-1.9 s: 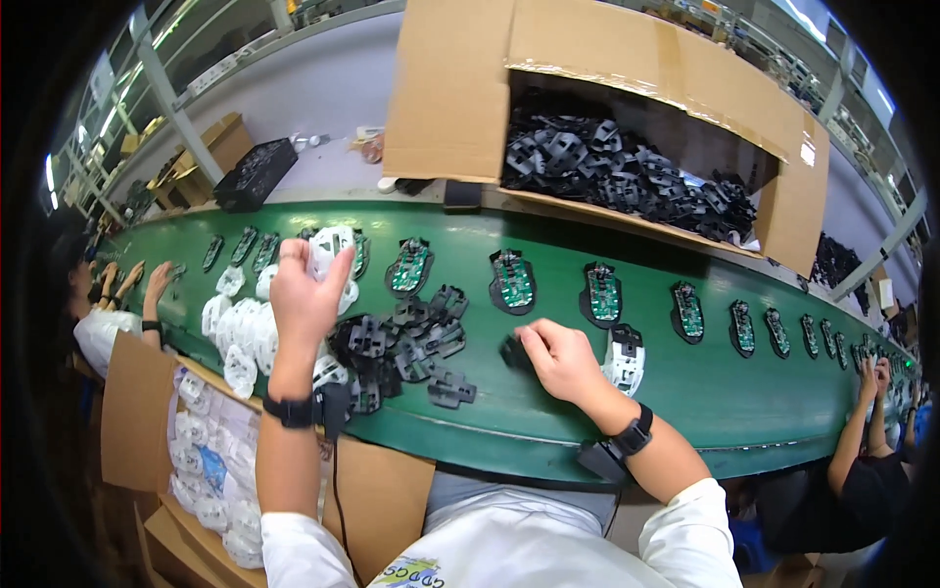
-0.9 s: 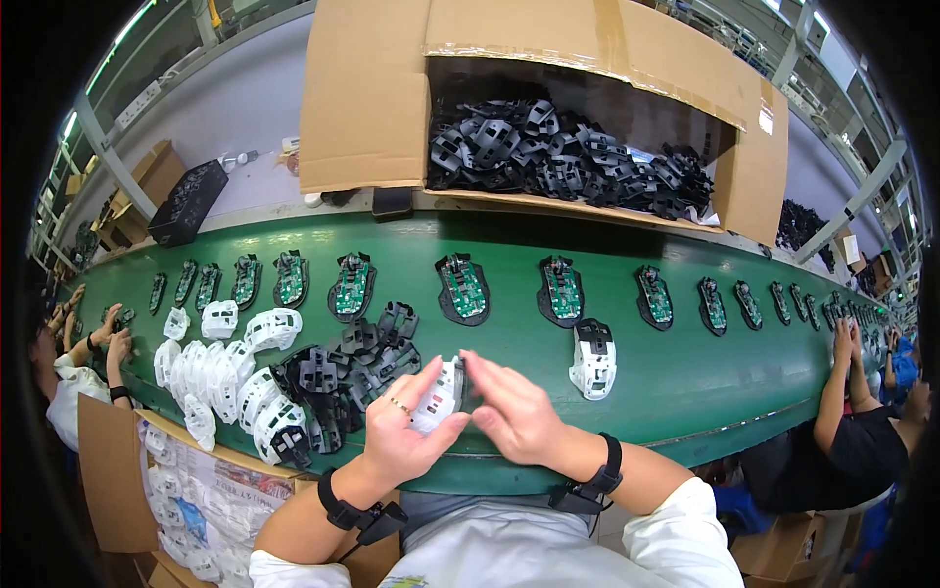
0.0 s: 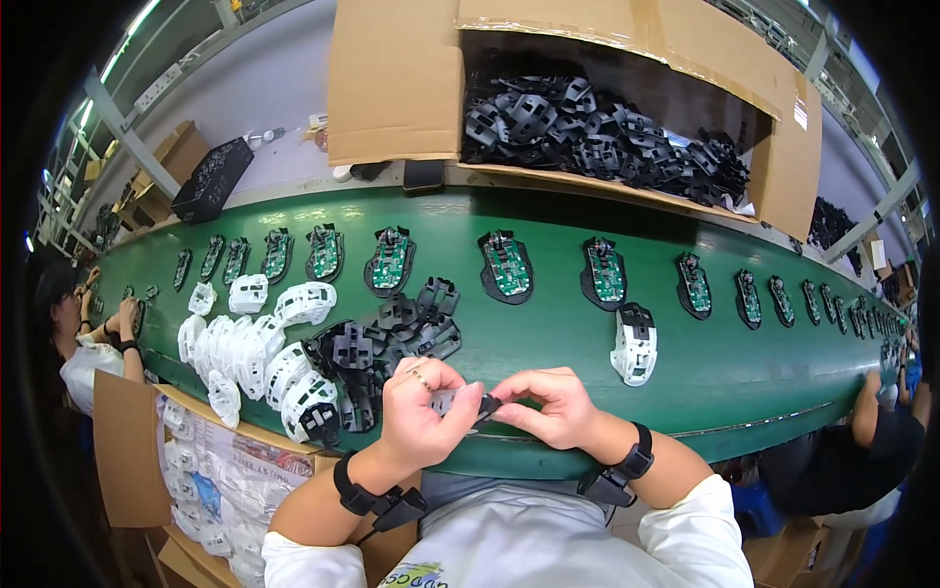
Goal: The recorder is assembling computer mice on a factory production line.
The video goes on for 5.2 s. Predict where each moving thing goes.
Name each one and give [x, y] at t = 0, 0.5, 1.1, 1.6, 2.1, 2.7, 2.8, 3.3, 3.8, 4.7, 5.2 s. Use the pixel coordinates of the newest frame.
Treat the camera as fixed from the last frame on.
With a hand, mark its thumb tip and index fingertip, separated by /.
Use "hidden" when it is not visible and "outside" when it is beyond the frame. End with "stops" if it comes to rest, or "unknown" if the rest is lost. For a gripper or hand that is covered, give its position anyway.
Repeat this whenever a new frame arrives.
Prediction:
white mouse shell: [449, 404] [603, 337] stops
black mouse button cover: [486, 406] [601, 304] stops
white mouse shell: [305, 304] [305, 304] [386, 308] [443, 400] [432, 377] [422, 393] [422, 391] [537, 334] stops
black mouse button cover: [454, 397] [454, 397] [480, 401] [498, 343] [461, 367] [457, 393] [458, 390] [551, 301] stops
white mouse shell: hidden hidden hidden hidden hidden hidden hidden [249, 426] [259, 411] [238, 395] [244, 384]
left hand: [467, 387]/[456, 392] [280, 300]/[272, 259] [395, 330]/[343, 275] [441, 429]/[425, 398] [437, 409]/[409, 380] [377, 393]/[375, 392] [375, 391]/[374, 392] [238, 444]/[236, 406] [261, 441]/[255, 389] [248, 350]/[237, 338] [259, 398]/[229, 360]
right hand: [498, 415]/[491, 398] [512, 375]/[499, 344] [485, 448]/[474, 406] [484, 389]/[488, 332] [430, 408]/[437, 349] [398, 426]/[396, 406] [394, 424]/[394, 406] [351, 440]/[333, 414] [288, 446]/[270, 436] [423, 461]/[390, 447] [427, 458]/[395, 418]

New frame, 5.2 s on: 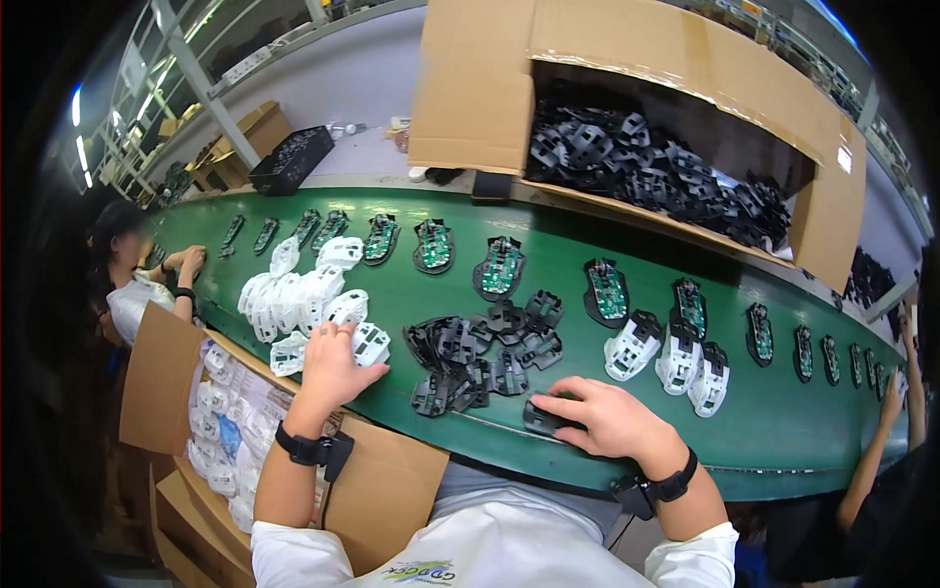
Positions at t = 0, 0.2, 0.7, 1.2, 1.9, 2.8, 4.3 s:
white mouse shell: [364, 345] [367, 332] [466, 377] [470, 396] [472, 395] [440, 369] [737, 384]
black mouse button cover: [543, 417] [541, 395] [523, 373] [495, 398] [496, 391] [465, 379] [735, 361]
white mouse shell: hidden hidden hidden hidden hidden [353, 292] [429, 356]
left hand: [374, 363]/[350, 319] [386, 354]/[350, 323] [474, 391]/[474, 357] [496, 426]/[478, 346] [475, 363]/[478, 354] [453, 370]/[450, 362] [448, 342]/[457, 295]
right hand: [557, 435]/[538, 394] [549, 429]/[556, 381] [502, 410]/[515, 348] [481, 424]/[475, 367] [476, 411]/[483, 389] [478, 381]/[476, 369] [638, 405]/[630, 365]

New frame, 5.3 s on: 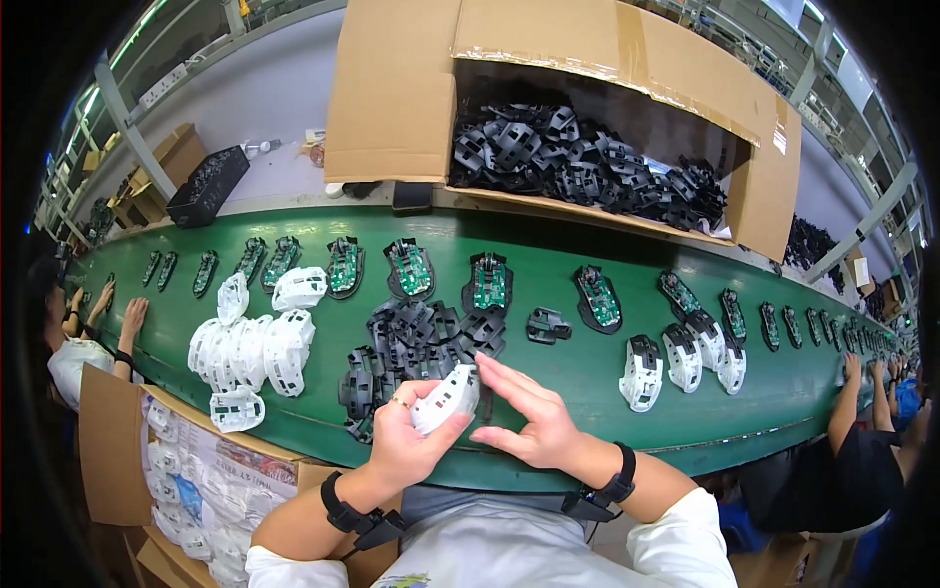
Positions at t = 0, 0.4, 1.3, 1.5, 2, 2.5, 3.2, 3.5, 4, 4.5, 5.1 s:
white mouse shell: [446, 400] [460, 424] [535, 412] [591, 390] stops
black mouse button cover: [483, 394] [487, 417] [547, 377] [565, 371] [606, 356] stops
white mouse shell: [289, 350] [289, 350] [289, 350] [284, 339] [303, 354] [303, 369] [427, 445] [427, 444] [416, 429] [555, 376] [555, 376]
black mouse button cover: [548, 326] [548, 326] [548, 326] [548, 326] [512, 375] [515, 379] [453, 436] [450, 437] [443, 421] [564, 345] [564, 345]
white mouse shell: hidden hidden hidden hidden hidden [283, 342] [283, 342] [283, 342] [283, 342] [307, 338] [388, 385]
left hand: [463, 417]/[440, 386] [491, 449]/[455, 408] [409, 392]/[391, 353] [291, 358]/[270, 312] [334, 373]/[277, 329] [317, 383]/[306, 366] [445, 468]/[427, 432] [447, 466]/[423, 427] [401, 415]/[400, 405] [314, 363]/[286, 317] [392, 415]/[376, 353]
right hand: [475, 436]/[481, 372] [477, 448]/[466, 404] [557, 370]/[550, 368] [570, 347]/[574, 309] [519, 386]/[524, 374] [522, 406]/[518, 352] [430, 471]/[422, 411] [426, 464]/[417, 424] [438, 426]/[434, 416] [499, 352]/[465, 319] [443, 384]/[435, 346]

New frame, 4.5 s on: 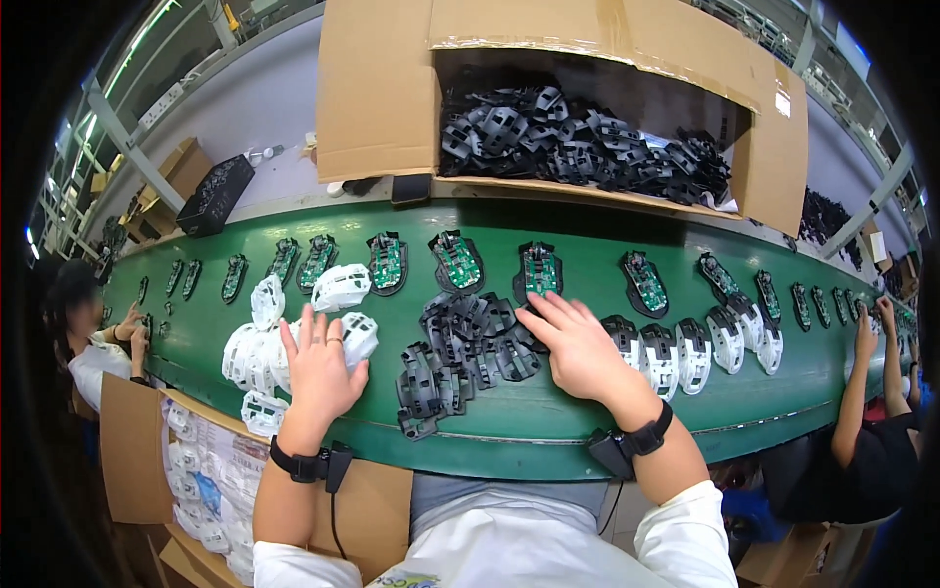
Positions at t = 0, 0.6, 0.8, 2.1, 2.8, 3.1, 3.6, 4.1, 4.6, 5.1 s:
white mouse shell: [626, 354] [626, 354] [626, 354] [626, 354] [649, 365] [740, 345] stops
white mouse shell: [354, 340] [445, 384] [457, 382] [422, 420] [706, 370] stops
black mouse button cover: hidden [518, 367] [496, 371] [464, 426] [708, 340] stops
white mouse shell: [341, 287] [341, 287] [341, 287] [341, 287] [341, 287] [341, 287] [331, 303] [329, 415] [485, 423] [527, 368]
black mouse button cover: hidden hidden hidden hidden hidden hidden hidden hidden [477, 375] [556, 380]
pile of black button covers: [466, 353] [466, 353] [466, 353] [466, 353] [466, 353] [466, 353] [443, 383] [369, 365] [405, 329] [405, 329]
left hand: [362, 365]/[331, 320] [456, 414]/[440, 351] [452, 409]/[449, 358] [433, 416]/[408, 413] [267, 363]/[258, 318] [275, 327]/[255, 285] [343, 332]/[323, 279] [337, 440]/[341, 385] [509, 454]/[484, 372] [537, 383]/[519, 322]
right hand: [556, 344]/[523, 312] [511, 379]/[500, 341] [498, 377]/[485, 347] [448, 434]/[446, 416] [599, 311]/[607, 316] [561, 336]/[539, 302] [473, 465]/[462, 358] [358, 444]/[358, 360] [506, 406]/[483, 382] [571, 410]/[560, 371]

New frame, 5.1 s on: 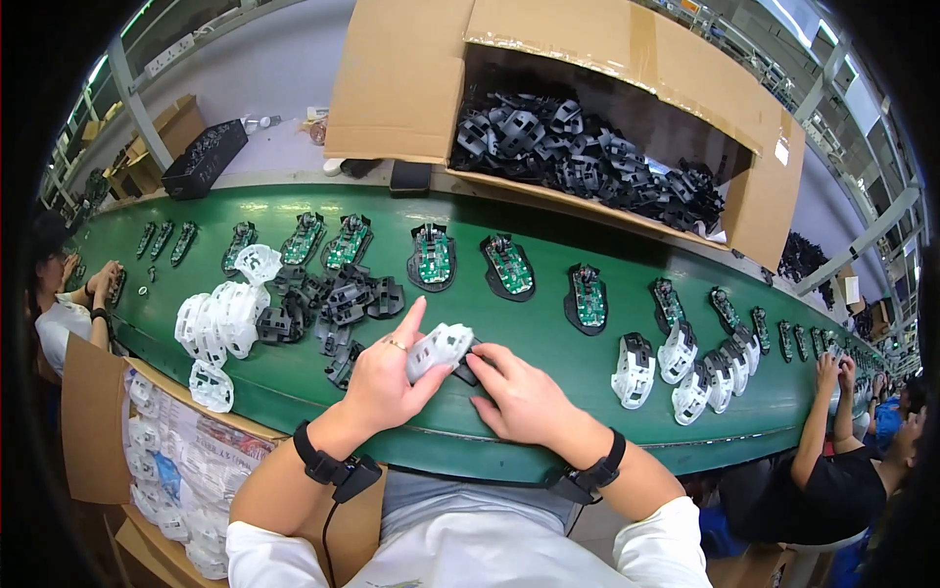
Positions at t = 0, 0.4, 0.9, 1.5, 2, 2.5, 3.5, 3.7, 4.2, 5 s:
white mouse shell: [438, 351] [419, 345] [430, 364] [414, 377] [421, 387] [454, 354] [543, 338] stops
black mouse button cover: [468, 367] [482, 357] [456, 359] [443, 378] [452, 388] [474, 342] [557, 309] stops
white mouse shell: hidden hidden hidden hidden [230, 320] [238, 307] [382, 356] [369, 345] [367, 366] [341, 383]
black mouse button cover: hidden hidden hidden hidden hidden [333, 373] [455, 349] [457, 353] [389, 356] [373, 389]
left hand: [444, 367]/[427, 303] [433, 352]/[419, 321] [455, 375]/[439, 339] [429, 375]/[420, 361] [432, 382]/[414, 380] [245, 306]/[213, 276] [406, 371]/[390, 326] [395, 363]/[375, 323] [398, 380]/[385, 348] [372, 379]/[358, 381]
right hand: [482, 400]/[471, 358] [487, 383]/[479, 336] [455, 382]/[466, 327] [447, 392]/[444, 350] [447, 405]/[448, 389] [490, 354]/[487, 336] [453, 363]/[462, 313] [457, 384]/[448, 333] [403, 411]/[398, 344] [389, 404]/[385, 385]

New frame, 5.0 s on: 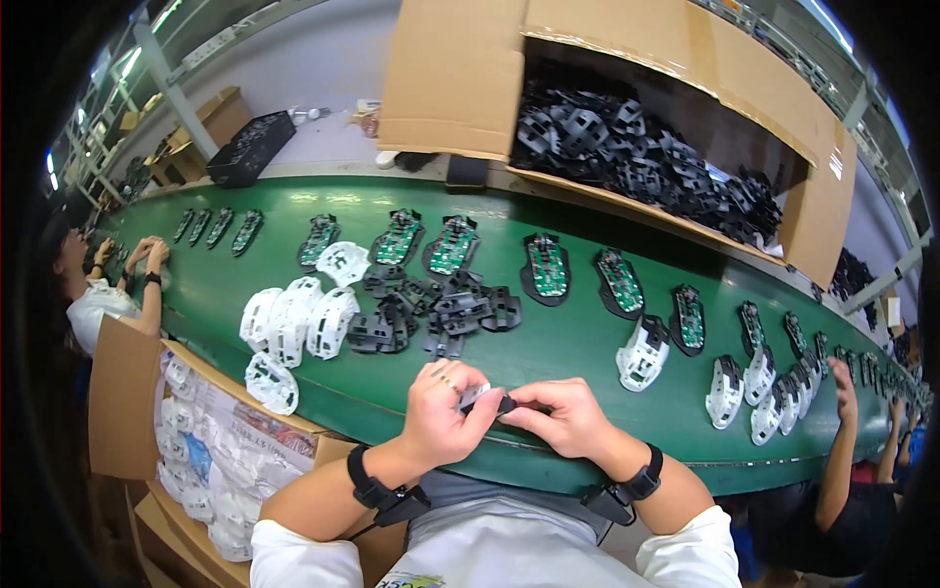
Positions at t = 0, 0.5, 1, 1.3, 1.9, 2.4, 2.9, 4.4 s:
white mouse shell: [474, 397] [591, 396] stops
black mouse button cover: [505, 403] [550, 385] [595, 366] stops
white mouse shell: [342, 263] [349, 262] [430, 333] [473, 363] [458, 376] [458, 384] [447, 379] [568, 348]
black mouse button cover: hidden hidden [513, 344] [523, 363] [525, 374] [498, 366] [475, 373] [565, 313]
white mouse shell: hidden hidden [335, 319] [335, 319] [335, 319] [335, 319] [335, 319] [283, 303]
left hand: [497, 391]/[481, 392] [363, 280]/[355, 234] [432, 353]/[421, 309] [483, 378]/[473, 346] [463, 386]/[460, 351] [460, 382]/[461, 353] [464, 395]/[449, 348] [289, 341]/[291, 286]
right hand: [510, 416]/[505, 397] [563, 337]/[562, 307] [540, 372]/[514, 351] [533, 390]/[526, 354] [527, 401]/[517, 358] [505, 380]/[496, 347] [475, 403]/[484, 341] [569, 295]/[574, 281]

